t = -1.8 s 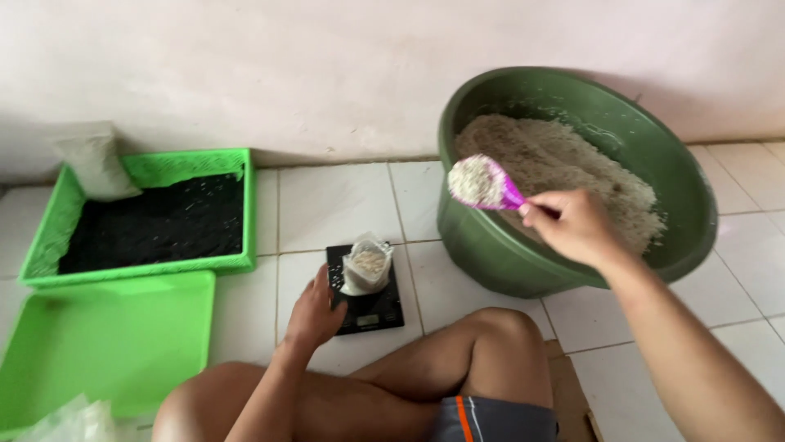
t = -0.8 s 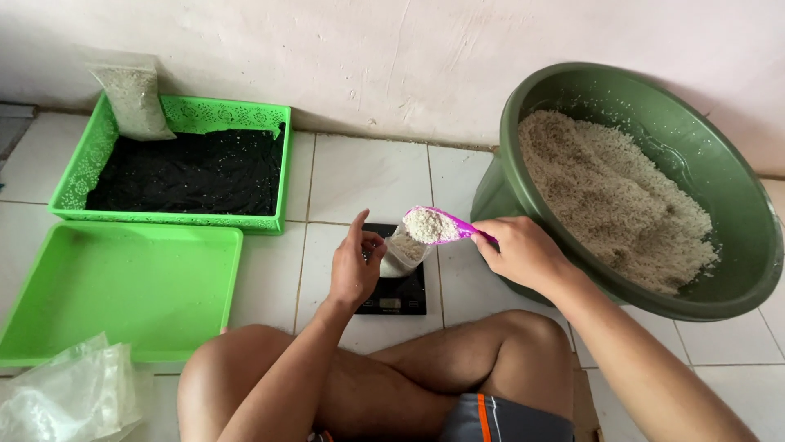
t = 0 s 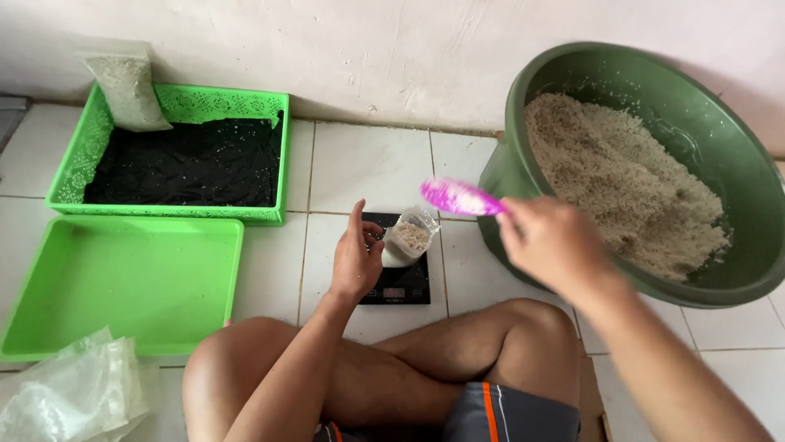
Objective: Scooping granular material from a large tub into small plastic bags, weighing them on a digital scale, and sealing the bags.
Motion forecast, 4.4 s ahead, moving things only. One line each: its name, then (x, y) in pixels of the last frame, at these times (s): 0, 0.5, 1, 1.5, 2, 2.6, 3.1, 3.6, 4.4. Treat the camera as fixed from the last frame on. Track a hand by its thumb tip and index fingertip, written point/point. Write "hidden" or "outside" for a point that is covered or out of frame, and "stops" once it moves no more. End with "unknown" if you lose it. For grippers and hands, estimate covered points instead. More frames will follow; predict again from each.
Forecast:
purple plastic scoop: (469, 200) (630, 144) (626, 191) (595, 218) (622, 194) (629, 189) (634, 182) (558, 174) (462, 206)
left hand: (380, 247)/(361, 203) (371, 287)/(356, 274) (363, 296)/(349, 275) (365, 301)/(352, 285) (364, 302)/(352, 284) (362, 302)/(350, 281) (363, 297)/(346, 277) (382, 285)/(368, 239) (389, 281)/(372, 234)
right hand: (508, 212)/(505, 208) (662, 183)/(661, 170) (652, 214)/(655, 216) (615, 226)/(615, 233) (649, 215)/(645, 209) (649, 210)/(644, 210) (651, 203)/(647, 205) (589, 212)/(587, 205) (492, 230)/(487, 223)

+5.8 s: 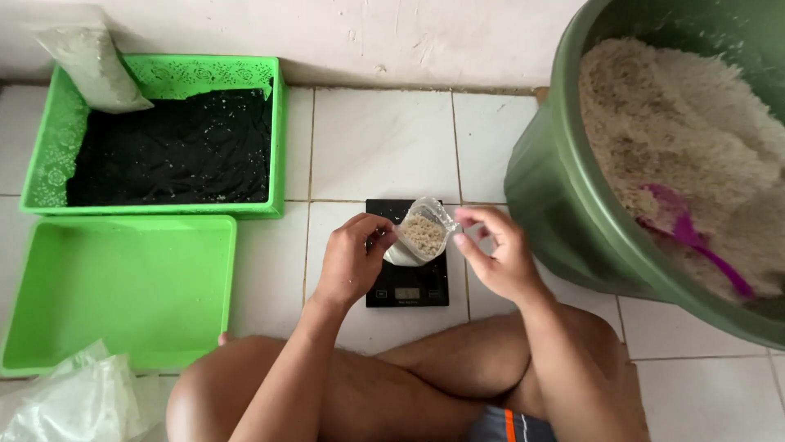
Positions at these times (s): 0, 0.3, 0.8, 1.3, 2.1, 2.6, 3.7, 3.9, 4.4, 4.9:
small clear plastic bag of grains: (420, 236) (419, 229) (419, 236) (418, 238) (421, 244) (483, 255) outside outside outside outside
left hand: (394, 235)/(392, 234) (390, 224)/(389, 225) (388, 234)/(393, 233) (381, 244)/(385, 231) (393, 264)/(391, 246) (428, 272)/(427, 253) (391, 250)/(385, 235) stops
right hand: (453, 235)/(452, 212) (454, 223)/(457, 222) (449, 228)/(449, 229) (448, 249)/(449, 225) (404, 282)/(420, 228) (454, 308)/(470, 241) outside outside outside outside

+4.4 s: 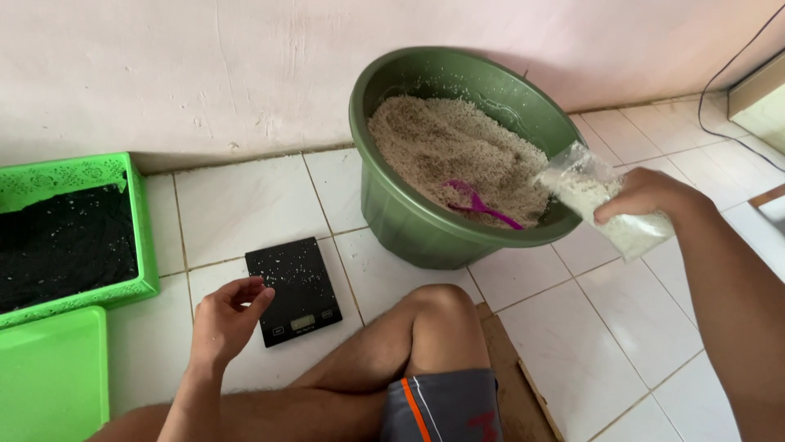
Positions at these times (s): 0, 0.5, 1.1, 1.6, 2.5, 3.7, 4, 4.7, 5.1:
small clear plastic bag of grains: (605, 200) (604, 203) (617, 196) (444, 232) (295, 274) (291, 279) stops
left hand: (267, 296)/(260, 285) (268, 294)/(259, 284) (269, 295)/(260, 285) (278, 296)/(271, 278) (265, 285)/(267, 278) (261, 298)/(267, 291) (261, 306)/(263, 292) (256, 312)/(255, 296) (259, 313)/(257, 300)
right hand: (606, 221)/(624, 209) (608, 227)/(618, 209) (605, 218)/(610, 193) (423, 277)/(435, 221) (315, 314)/(316, 258) (321, 277)/(320, 274) (327, 287)/(316, 262) (334, 276)/(323, 254) (372, 249)/(371, 231)

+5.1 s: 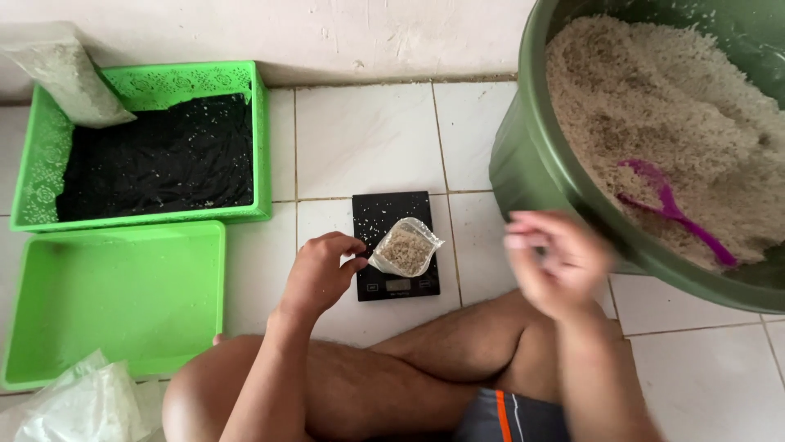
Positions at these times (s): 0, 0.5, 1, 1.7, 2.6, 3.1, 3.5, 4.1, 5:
purple plastic scoop: (670, 207) (664, 198) (657, 180) (704, 145) (431, 217) (461, 189) (692, 68) (643, 157) (653, 157)
small clear plastic bag of grains: (405, 249) (405, 249) (405, 249) (405, 249) (391, 237) stops
left hand: (362, 266)/(362, 252) (346, 268)/(344, 252) (348, 267)/(344, 255) (356, 269)/(354, 253) (365, 248)/(361, 239) (361, 246)/(357, 236) (342, 245)/(339, 234) (339, 246)/(332, 239) (341, 248)/(334, 240)
right hand: (511, 235)/(517, 213) (707, 214)/(711, 214) (679, 187)/(675, 211) (742, 176)/(727, 186) (476, 222)/(475, 211) (515, 214)/(503, 223) (718, 123)/(691, 122) (676, 169)/(677, 186) (687, 171)/(683, 177)

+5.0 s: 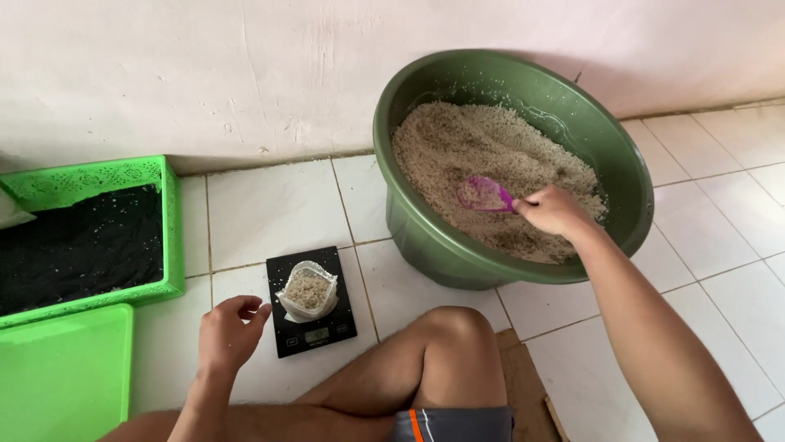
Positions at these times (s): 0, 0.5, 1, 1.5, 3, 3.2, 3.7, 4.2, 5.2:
purple plastic scoop: (493, 198) (438, 194) (337, 258) (339, 243) (477, 187) (482, 179) (487, 168) (470, 164) (328, 257)
left hand: (264, 311)/(258, 306) (278, 311)/(273, 297) (286, 317)/(275, 292) (282, 312)/(273, 292) (270, 318)/(261, 302) (265, 318)/(255, 304) (266, 318)/(257, 304) (273, 312)/(265, 295) (279, 307)/(271, 290)
right hand: (517, 203)/(520, 208) (473, 214)/(474, 212) (369, 264)/(371, 253) (374, 262)/(374, 259) (498, 194)/(507, 214) (502, 187)/(502, 199) (510, 182)/(511, 187) (503, 186)/(519, 215) (358, 262)/(362, 257)

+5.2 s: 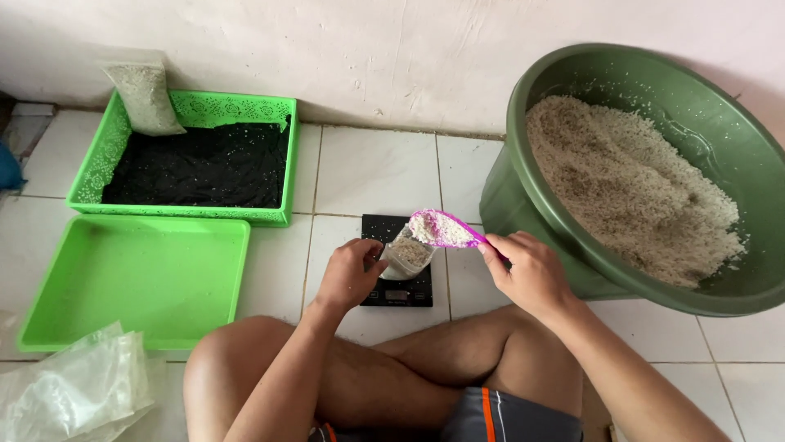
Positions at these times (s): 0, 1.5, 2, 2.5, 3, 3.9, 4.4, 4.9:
purple plastic scoop: (451, 232) (455, 235) (452, 236) (455, 234) (482, 210) (612, 192) (584, 189) (622, 171)
left hand: (384, 266)/(380, 248) (383, 265)/(379, 249) (383, 264)/(378, 248) (384, 264)/(379, 249) (382, 264)/(379, 248) (369, 271)/(364, 256) stops
right hand: (481, 245)/(484, 241) (489, 245)/(489, 239) (487, 247)/(486, 238) (490, 245)/(489, 237) (511, 233)/(508, 230) (644, 211)/(639, 223) (615, 203)/(609, 208) (655, 194)/(647, 204)

